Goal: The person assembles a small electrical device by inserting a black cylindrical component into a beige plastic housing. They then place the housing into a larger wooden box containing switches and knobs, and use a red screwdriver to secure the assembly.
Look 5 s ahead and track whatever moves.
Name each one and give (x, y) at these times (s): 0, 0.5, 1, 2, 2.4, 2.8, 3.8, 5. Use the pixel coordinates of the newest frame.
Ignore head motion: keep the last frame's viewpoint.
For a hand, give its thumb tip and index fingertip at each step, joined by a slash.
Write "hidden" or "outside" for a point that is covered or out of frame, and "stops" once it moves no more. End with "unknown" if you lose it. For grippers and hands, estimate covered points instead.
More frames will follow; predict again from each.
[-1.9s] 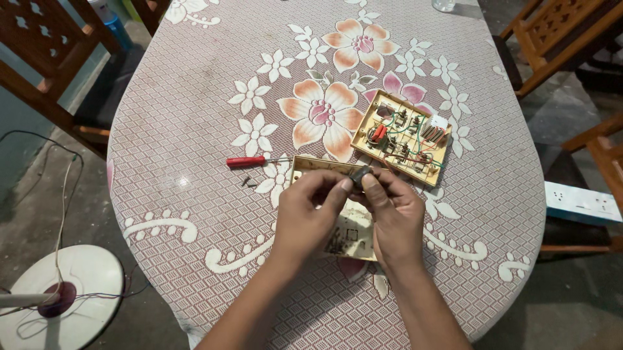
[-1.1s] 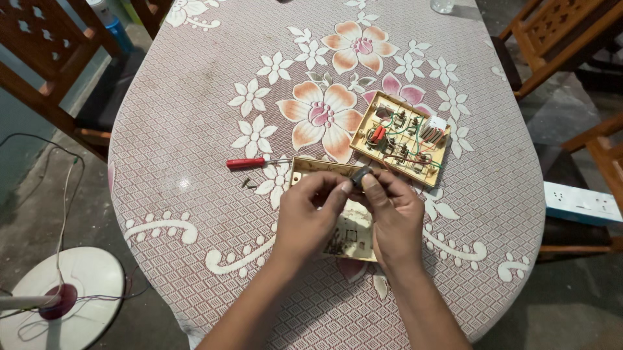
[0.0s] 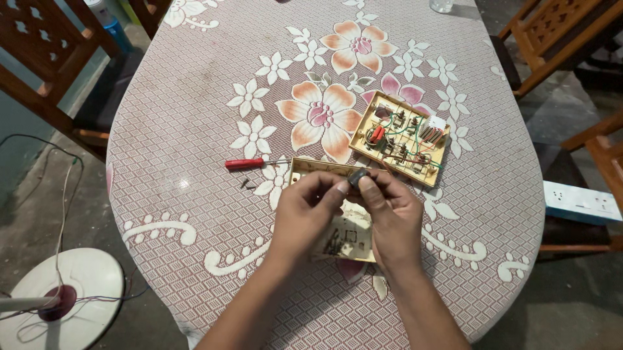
left hand: (345, 187)/(346, 190) (347, 191)/(342, 183) (347, 187)/(349, 191) (344, 188)/(345, 192) (344, 193)/(339, 187) (348, 189)/(348, 188) (345, 188)/(340, 180) (345, 187)/(341, 176)
right hand: (366, 183)/(361, 175) (366, 184)/(361, 175) (368, 182)/(363, 171) (364, 183)/(359, 173) (364, 183)/(357, 174) (368, 180)/(362, 170) (369, 180)/(362, 171) (388, 174)/(370, 172)

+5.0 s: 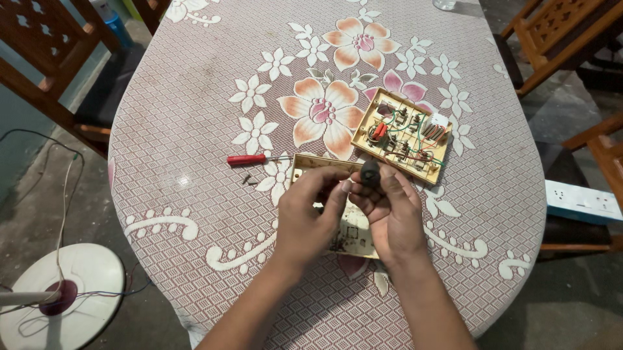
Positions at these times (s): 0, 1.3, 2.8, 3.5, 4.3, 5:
black cylindrical plug body: (370, 174) (370, 170) (342, 187) (342, 193) stops
black tapered screw cap: hidden (328, 203) (322, 187) (324, 193) stops
left hand: (347, 184)/(343, 173) (326, 222)/(329, 190) (325, 193)/(328, 174) (307, 207)/(325, 181) (323, 201)/(329, 177) (328, 203)/(328, 179)
right hand: (390, 172)/(371, 169) (380, 176)/(375, 156) (342, 201)/(347, 177) (344, 204)/(349, 188) (348, 195)/(343, 192) (365, 201)/(352, 192)

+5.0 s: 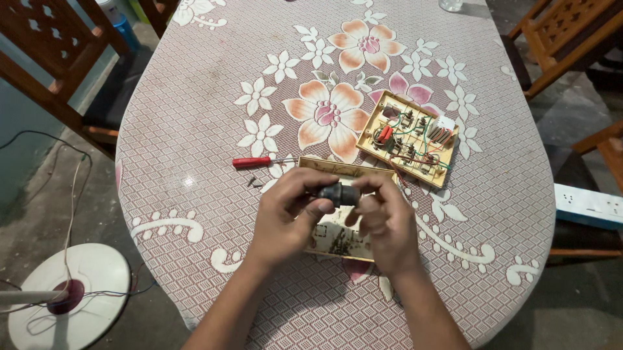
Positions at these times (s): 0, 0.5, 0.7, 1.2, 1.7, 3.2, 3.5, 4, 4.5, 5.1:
black cylindrical plug body: (349, 195) (347, 199) (358, 213) (347, 204) (342, 195) (353, 211) stops
black tapered screw cap: (330, 193) (330, 197) (343, 210) (331, 202) (329, 193) (341, 211) (335, 209) stops
left hand: (333, 206)/(333, 182) (332, 201)/(333, 186) (342, 219)/(346, 197) (332, 204)/(335, 191) (328, 198)/(331, 181) (342, 211)/(342, 186) (359, 156)/(351, 150) (362, 143)/(359, 144) stops
right hand: (370, 205)/(357, 195) (359, 205)/(352, 200) (372, 198)/(359, 210) (351, 208)/(357, 217) (349, 200)/(345, 208) (413, 167)/(403, 150) (401, 168)/(399, 153) (403, 150)/(404, 143) (424, 108)/(433, 115) (404, 117)/(421, 125)

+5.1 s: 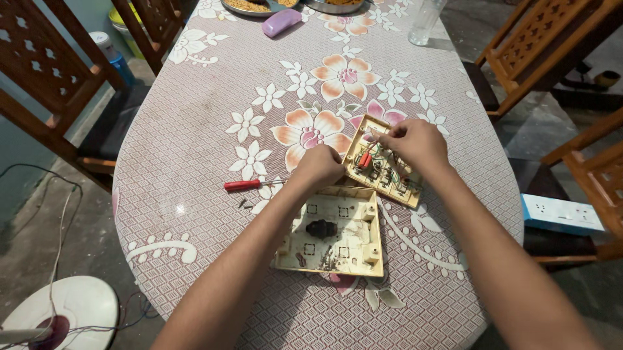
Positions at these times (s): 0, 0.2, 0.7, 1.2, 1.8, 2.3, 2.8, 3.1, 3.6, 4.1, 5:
switchboard cover with switches, knobs and wiring: (387, 161) (387, 162) (387, 164) (389, 163) (401, 151) (361, 146) (341, 157) (346, 184) (331, 228) (331, 234) (321, 235)
left hand: (339, 170)/(338, 168) (341, 170)/(339, 169) (341, 173)/(338, 170) (344, 176)/(342, 169) (344, 168)/(349, 157) (302, 176)/(308, 164) (277, 188)/(287, 166) (274, 191)/(282, 172) (280, 195)/(286, 190) (293, 209)/(294, 183) (277, 205)/(287, 182)
right hand: (373, 141)/(389, 148) (372, 140)/(392, 147) (369, 144)/(388, 147) (416, 147)/(422, 137) (442, 169)/(446, 155) (426, 168)/(418, 149) (417, 163)/(391, 172) (449, 170)/(402, 187) (396, 240)/(385, 219) (380, 260)/(386, 226) (374, 260)/(380, 226)

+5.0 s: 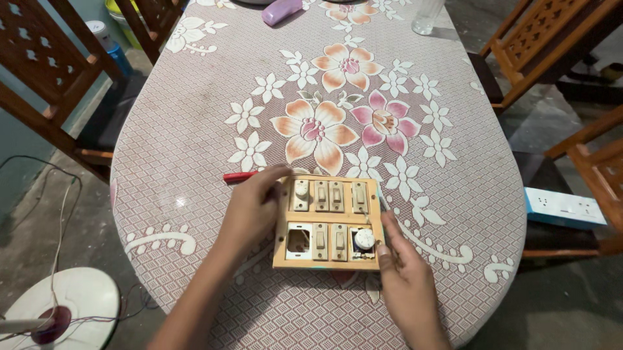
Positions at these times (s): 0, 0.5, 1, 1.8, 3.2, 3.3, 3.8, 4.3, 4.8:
left hand: (284, 191)/(293, 168) (288, 211)/(279, 186) (297, 204)/(286, 179) (301, 204)/(286, 174) (297, 197)/(289, 190) (297, 200)/(289, 185) stops
right hand: (381, 245)/(386, 212) (388, 231)/(385, 214) (386, 230)/(386, 213) (386, 225)/(383, 211) (386, 240)/(384, 216) (384, 243)/(385, 218) (386, 244)/(387, 225) (384, 244)/(383, 225) (382, 242)/(389, 222)

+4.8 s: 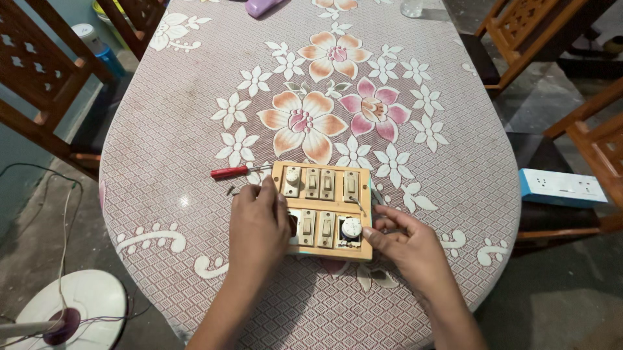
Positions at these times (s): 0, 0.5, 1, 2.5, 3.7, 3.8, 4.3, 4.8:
switchboard cover with switches, knobs and wiring: (319, 207) (317, 208) (319, 208) (288, 197) stops
left hand: (280, 196)/(270, 178) (280, 198)/(269, 178) (284, 207)/(266, 179) (263, 200)/(281, 192) (274, 249)/(246, 191) (274, 250)/(247, 191) (276, 254)/(249, 196) (275, 252)/(247, 191)
right hand: (367, 232)/(376, 212) (364, 231)/(366, 224) (366, 232)/(376, 215) (314, 243)/(293, 186) (295, 248)/(306, 162) (302, 249)/(316, 158) (313, 238)/(320, 181) (311, 240)/(318, 181)

